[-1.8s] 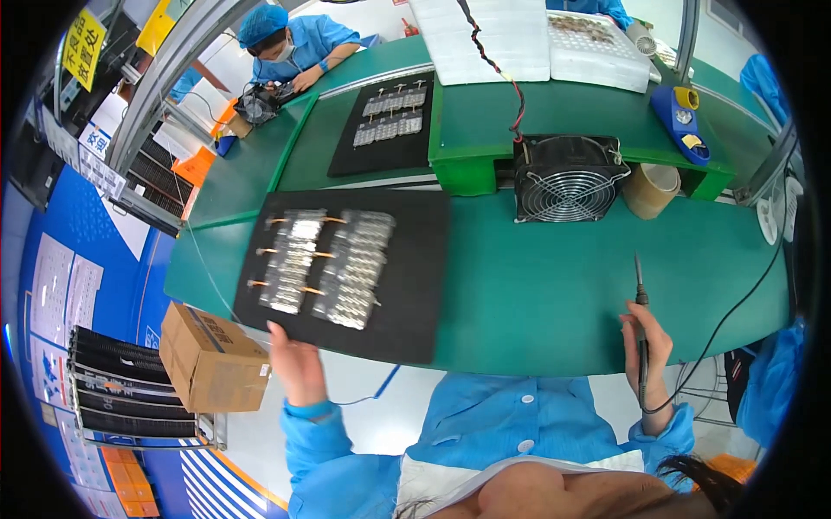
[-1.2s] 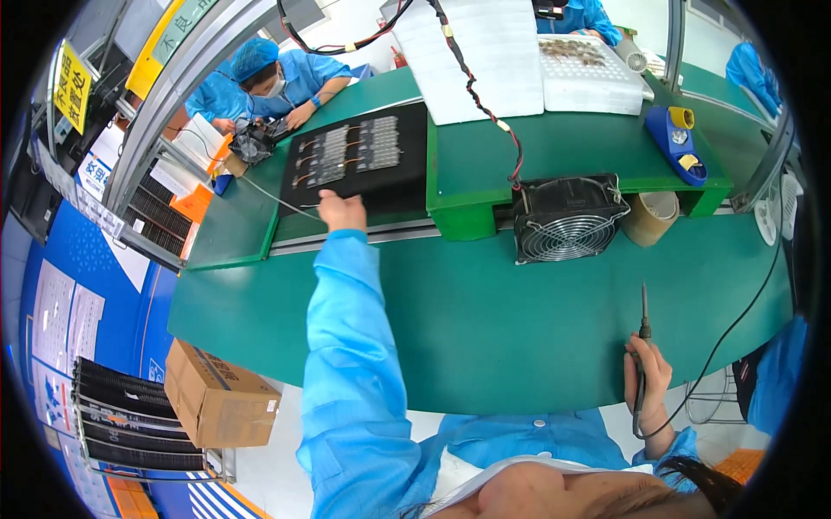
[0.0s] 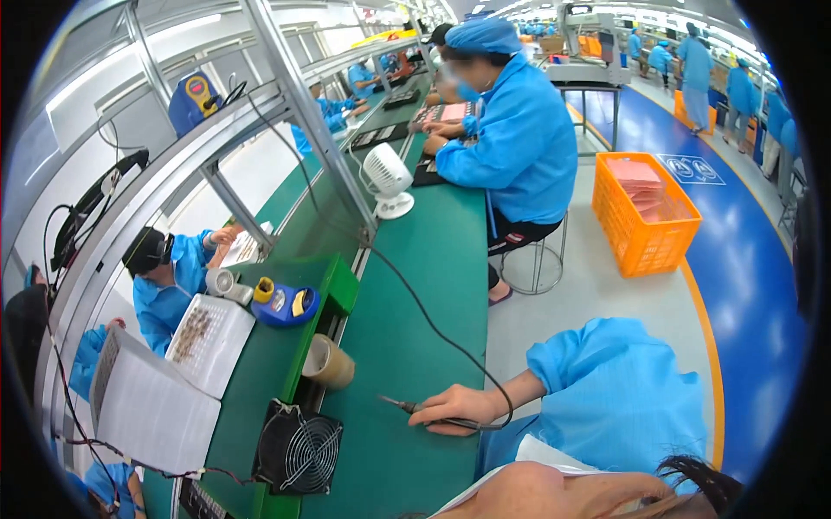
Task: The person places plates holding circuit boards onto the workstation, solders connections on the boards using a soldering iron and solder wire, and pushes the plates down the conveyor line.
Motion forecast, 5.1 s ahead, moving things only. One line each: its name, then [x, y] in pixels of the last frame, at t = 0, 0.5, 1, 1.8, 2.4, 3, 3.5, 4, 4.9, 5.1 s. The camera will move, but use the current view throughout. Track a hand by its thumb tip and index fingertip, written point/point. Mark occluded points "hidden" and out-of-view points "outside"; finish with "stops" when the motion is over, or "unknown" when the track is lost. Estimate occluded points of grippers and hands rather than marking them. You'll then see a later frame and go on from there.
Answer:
soldering iron: [432, 415] [429, 412] [428, 412] [432, 410] [423, 443] [429, 453] [427, 457] [427, 460] [422, 447] [422, 447]
left hand: outside outside outside outside [442, 508]/[424, 491] [456, 494]/[426, 473] [449, 497]/[426, 481] [442, 500]/[415, 486] [408, 447]/[380, 427] [402, 443]/[377, 422]
right hand: [434, 426]/[414, 422] [431, 426]/[410, 420] [429, 427]/[408, 421] [431, 427]/[410, 419] [427, 461]/[403, 454] [430, 471]/[411, 474] [423, 470]/[408, 477] [424, 472]/[405, 475] [420, 466]/[397, 466] [420, 465]/[398, 465]

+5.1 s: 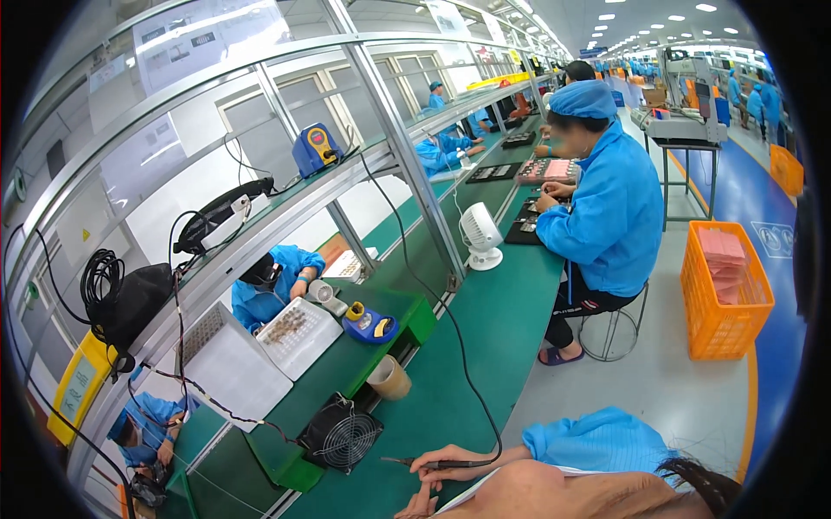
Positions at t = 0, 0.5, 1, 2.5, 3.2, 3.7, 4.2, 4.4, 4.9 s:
soldering iron: [435, 465] [434, 464] [434, 467] [432, 484] [435, 473] [430, 474] stops
solder wire: [227, 493] [227, 493] [227, 493] [227, 493] outside [380, 517] stops
left hand: [422, 456]/[409, 434] [424, 459]/[413, 434] [431, 481]/[423, 457] [440, 505]/[437, 501] outside [417, 514]/[414, 504] [423, 516]/[425, 508] [423, 516]/[424, 507] outside/[424, 510]
right hand: [426, 477]/[410, 471] [426, 472]/[409, 471] [427, 478]/[412, 474] [433, 495]/[413, 490] [429, 483]/[414, 475] [426, 487]/[411, 480] [426, 488]/[411, 477] [426, 488]/[411, 477] [431, 495]/[410, 486]

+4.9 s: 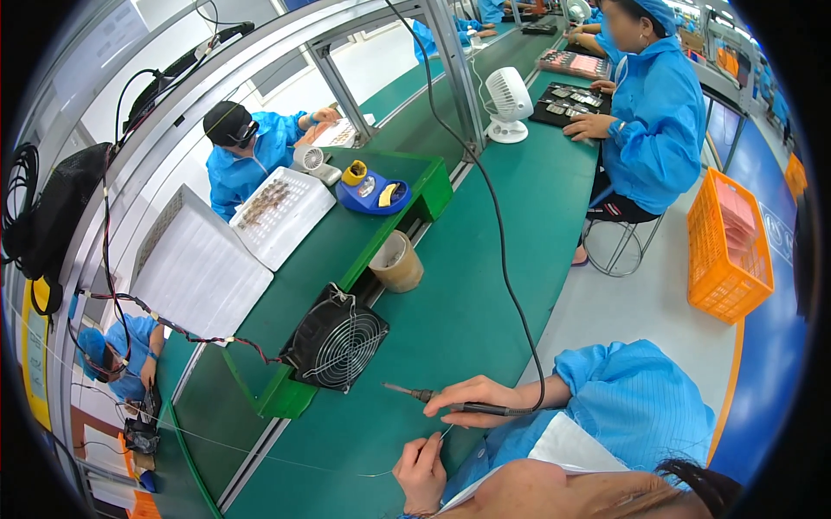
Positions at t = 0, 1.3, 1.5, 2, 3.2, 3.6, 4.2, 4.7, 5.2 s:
black plate with circuit boards: hidden [153, 401] [153, 401] [153, 401] [153, 401] [224, 452] [225, 437] [298, 467] [340, 474]
soldering iron: [451, 402] [450, 404] [449, 403] [450, 403] [480, 376] [468, 379] [461, 375] stops
solder wire: [401, 467] [400, 465] [401, 465] [401, 463] [321, 502] hidden hidden hidden hidden
left hand: [434, 453]/[435, 436] [436, 449]/[437, 434] [434, 453]/[434, 436] [435, 451]/[435, 438] [392, 471]/[390, 462] [267, 495]/[242, 494] [266, 497]/[265, 504] [354, 490]/[353, 502] [372, 503]/[362, 507]
right hand: [451, 422]/[426, 412] [449, 422]/[424, 411] [449, 422]/[424, 411] [448, 422]/[425, 411] [472, 395]/[456, 384] [462, 393]/[445, 382] [456, 393]/[436, 375] [454, 396]/[431, 380] [456, 390]/[436, 374]

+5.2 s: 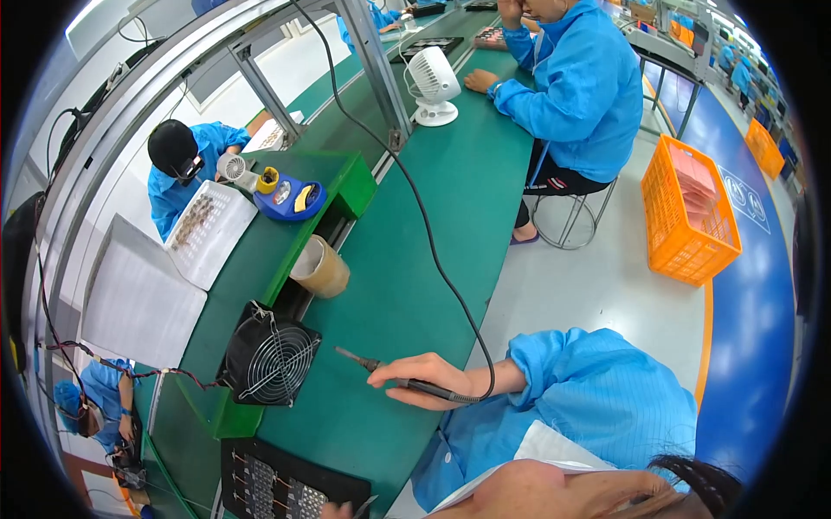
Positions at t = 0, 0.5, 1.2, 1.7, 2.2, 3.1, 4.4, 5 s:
black plate with circuit boards: [292, 489] [294, 488] [299, 482] [300, 484] [308, 505] [355, 451] [363, 431] [375, 425]
soldering iron: [400, 379] [418, 370] [420, 372] [416, 375] [426, 372] [431, 373] [356, 422] [338, 406]
solder wire: hidden hidden hidden hidden hidden hidden [313, 514] [285, 518]
left hand: [341, 510]/[334, 514] [231, 516]/[225, 513] [225, 491]/[219, 483] [231, 502]/[223, 496] outside outside [357, 483]/[351, 476] [309, 483]/[303, 481]
right hand: [397, 394]/[372, 380] [412, 386]/[391, 373] [413, 387]/[392, 376] [412, 387]/[390, 379] [421, 383]/[399, 379] [427, 380]/[405, 376] [377, 441]/[336, 441] [343, 429]/[318, 412]

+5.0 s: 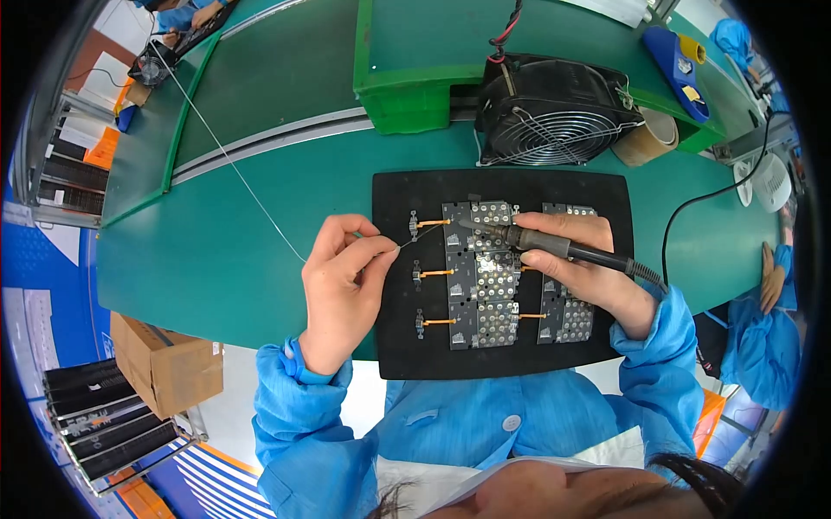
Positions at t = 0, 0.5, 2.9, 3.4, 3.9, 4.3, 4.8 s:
soldering iron: [552, 244] [543, 246] [544, 237] [545, 239] [653, 259] [708, 203] [589, 291]
solder wire: [308, 262] [314, 260] [354, 232] [352, 232] [357, 219] [318, 257] [322, 301]
left hand: [389, 254]/[390, 248] [394, 253]/[398, 247] [433, 225]/[430, 219] [432, 225]/[429, 219] [397, 227]/[393, 221] [373, 266]/[368, 264] [396, 301]/[395, 300]
right hand: [522, 264]/[519, 218] [516, 266]/[511, 223] [521, 256]/[514, 217] [522, 256]/[516, 218] [633, 267]/[629, 234] [694, 191]/[704, 173] [563, 304]/[564, 265]

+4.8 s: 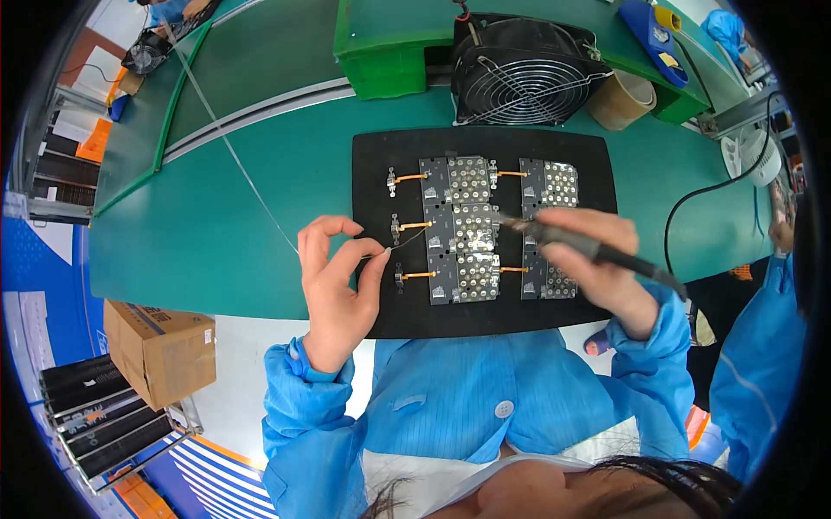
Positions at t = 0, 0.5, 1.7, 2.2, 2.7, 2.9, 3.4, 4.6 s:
soldering iron: [571, 241] [524, 251] [526, 244] [527, 242] [531, 236] stops
solder wire: [304, 257] [312, 258] [349, 228] stops
left hand: [377, 257]/[375, 254] [386, 252]/[385, 249] [419, 225]/[416, 219] [419, 224]/[416, 218] unknown
right hand: [545, 256]/[545, 215] [500, 264]/[493, 226] [509, 260]/[501, 223] [506, 256]/[501, 218] stops

